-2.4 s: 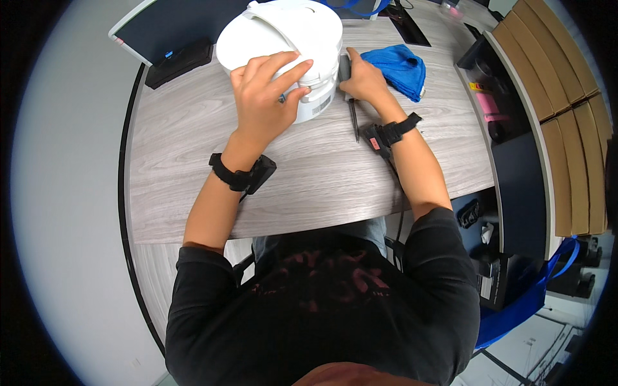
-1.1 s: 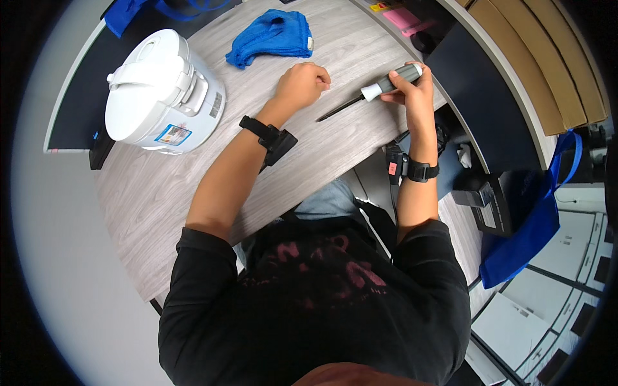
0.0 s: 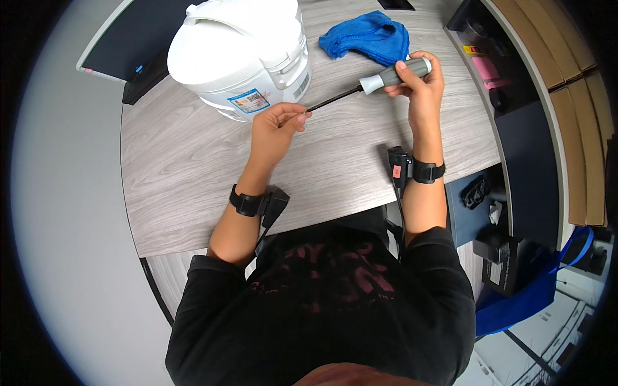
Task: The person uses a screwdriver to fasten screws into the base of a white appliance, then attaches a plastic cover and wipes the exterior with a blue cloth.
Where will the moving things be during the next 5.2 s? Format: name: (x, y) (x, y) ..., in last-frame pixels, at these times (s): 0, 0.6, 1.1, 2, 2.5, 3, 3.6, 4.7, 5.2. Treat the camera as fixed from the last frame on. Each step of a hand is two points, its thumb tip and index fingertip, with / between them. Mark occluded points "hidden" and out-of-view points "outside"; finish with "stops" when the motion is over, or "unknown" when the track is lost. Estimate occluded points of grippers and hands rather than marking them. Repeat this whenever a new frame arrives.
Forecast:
gray-handled screwdriver: (373, 84) (365, 88) (389, 87) (386, 67) (388, 48) (386, 52) stops
left hand: (304, 115)/(306, 109) (298, 115)/(302, 108) (295, 104)/(293, 86) (253, 68)/(242, 52) (280, 65)/(257, 44) (286, 62)/(259, 45) stops
right hand: (396, 62)/(409, 54) (387, 74)/(401, 60) (424, 80)/(429, 74) (421, 76)/(432, 70) (437, 53)/(436, 38) (445, 57)/(437, 34) (430, 58)/(436, 38) (443, 73)/(444, 35) (443, 67)/(449, 35)

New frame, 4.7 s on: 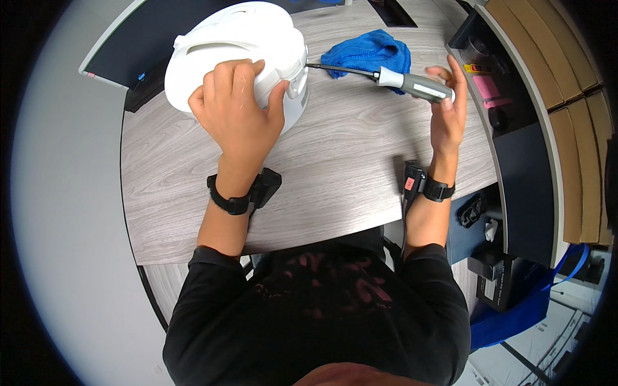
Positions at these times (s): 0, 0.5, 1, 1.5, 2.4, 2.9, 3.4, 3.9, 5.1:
gray-handled screwdriver: (386, 77) (386, 77) (386, 78) (385, 78) (383, 81) (384, 80) (384, 80) (384, 81) (378, 61)
right hand: (444, 98)/(446, 57) (444, 92)/(451, 57) (438, 91)/(451, 58) (437, 89)/(440, 62) (436, 89)/(439, 64) (431, 89)/(444, 62) (428, 90)/(443, 64) (431, 90)/(431, 81) (384, 92)/(385, 79)

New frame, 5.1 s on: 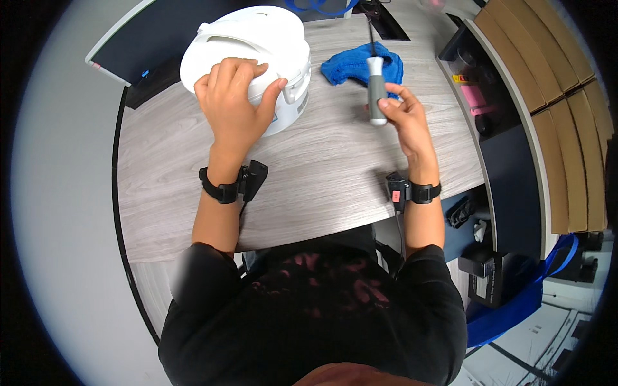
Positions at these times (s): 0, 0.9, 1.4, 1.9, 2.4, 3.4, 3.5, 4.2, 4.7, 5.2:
white rice cooker: (251, 64) (241, 75) (237, 77) (237, 77) (237, 77) (240, 73) (241, 73) (244, 75) stops
gray-handled screwdriver: (375, 70) (316, 91) (313, 93) (304, 95) (304, 96) hidden hidden hidden hidden hidden
blue cloth: (361, 65) (361, 65) (361, 65) (374, 67) (353, 77) (295, 106) (295, 107) (306, 111) (307, 117) (307, 120)
left hand: (287, 82)/(265, 70) (217, 94)/(219, 91) (293, 135)/(298, 126) (336, 134)/(332, 114) (332, 135)/(319, 98) (241, 102)/(221, 83) (244, 103)/(222, 86) (246, 103)/(221, 87) (241, 100)/(221, 84) (240, 100)/(220, 83)
right hand: (379, 99)/(380, 88) (322, 110)/(325, 105) (325, 112)/(332, 104) (349, 74)/(334, 55) (354, 74)/(340, 49) (312, 114)/(272, 74) (312, 116)/(271, 76) (319, 120)/(281, 96) (320, 123)/(287, 108) (326, 124)/(279, 107)

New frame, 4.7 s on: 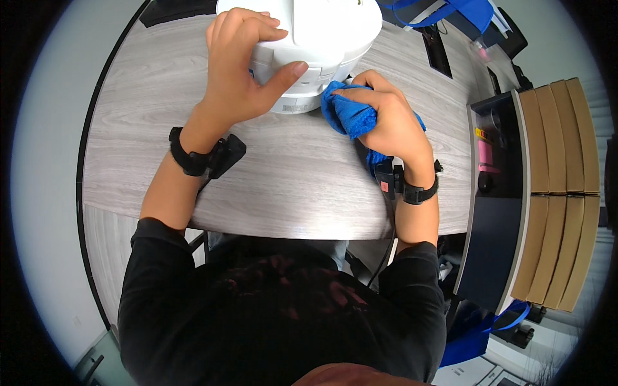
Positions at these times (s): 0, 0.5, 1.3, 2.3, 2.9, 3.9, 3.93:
left hand: (296, 64)/(285, 35) (293, 64)/(285, 34) (292, 63)/(287, 35) (291, 62)/(286, 34) (289, 63)/(283, 35) (283, 79)/(298, 34) (287, 80)/(300, 35)
right hand: (358, 124)/(333, 95) (367, 130)/(334, 91) (355, 128)/(322, 95) (357, 124)/(329, 92) (357, 123)/(331, 88) (351, 116)/(341, 58) (353, 116)/(342, 57)

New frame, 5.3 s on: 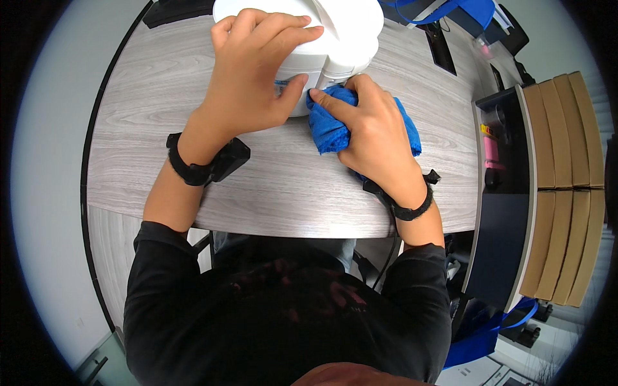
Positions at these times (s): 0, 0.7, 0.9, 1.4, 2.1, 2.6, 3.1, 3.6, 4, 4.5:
blue cloth: (336, 123) (345, 122) (344, 122) (350, 128) (349, 116) (371, 107) (374, 110) (367, 110) (355, 119) (349, 114)
right hand: (344, 130)/(314, 94) (351, 130)/(331, 90) (349, 129)/(329, 88) (354, 138)/(328, 103) (345, 121)/(326, 92) (373, 115)/(352, 79) (381, 121)/(355, 81) (373, 117)/(346, 78) (364, 127)/(335, 92) (360, 119)/(335, 85)

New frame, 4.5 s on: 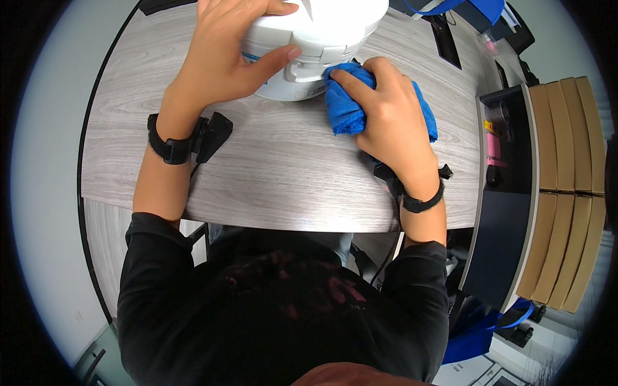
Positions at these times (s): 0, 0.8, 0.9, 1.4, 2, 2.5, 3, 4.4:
blue cloth: (351, 103) (325, 116) (323, 116) (344, 109) (331, 121) (326, 124) (341, 110) (344, 103)
left hand: (284, 50)/(297, 12) (292, 49)/(294, 10) (294, 49)/(295, 9) (290, 65)/(298, 13) stops
right hand: (362, 109)/(336, 72) (333, 129)/(308, 84) (331, 129)/(304, 84) (355, 118)/(331, 79) (335, 129)/(311, 76) (326, 132)/(300, 79) (350, 117)/(326, 82) (355, 107)/(335, 73)

